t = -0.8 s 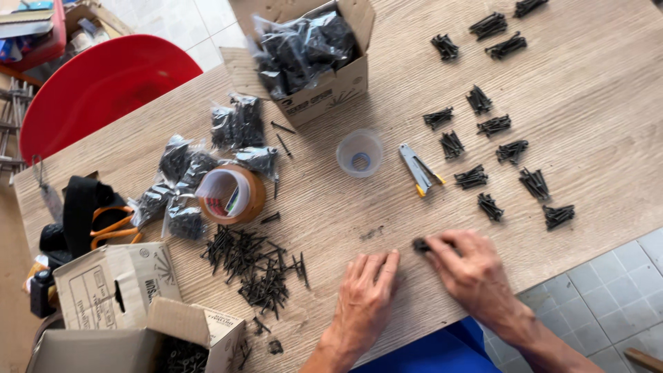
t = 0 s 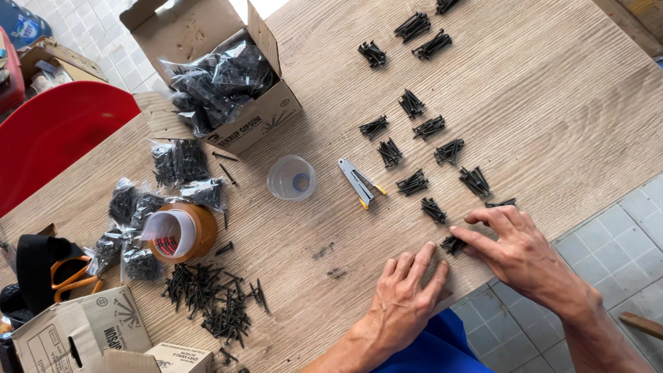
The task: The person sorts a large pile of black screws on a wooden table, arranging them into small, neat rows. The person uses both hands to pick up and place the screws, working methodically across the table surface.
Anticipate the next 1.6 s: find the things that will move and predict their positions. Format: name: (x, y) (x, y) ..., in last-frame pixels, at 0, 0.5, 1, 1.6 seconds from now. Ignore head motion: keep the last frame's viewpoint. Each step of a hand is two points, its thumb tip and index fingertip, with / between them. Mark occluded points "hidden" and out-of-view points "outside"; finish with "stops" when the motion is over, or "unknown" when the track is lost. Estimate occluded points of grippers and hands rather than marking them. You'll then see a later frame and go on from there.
few loose black screws: (259, 295) (259, 295) (259, 295) (291, 296)
left hand: (452, 287)/(444, 263) (429, 283)/(428, 274) (235, 323)/(235, 326) (278, 320)/(266, 301)
right hand: (478, 244)/(453, 229) (453, 257)/(445, 233) (300, 291)/(288, 294) (294, 293)/(289, 289)

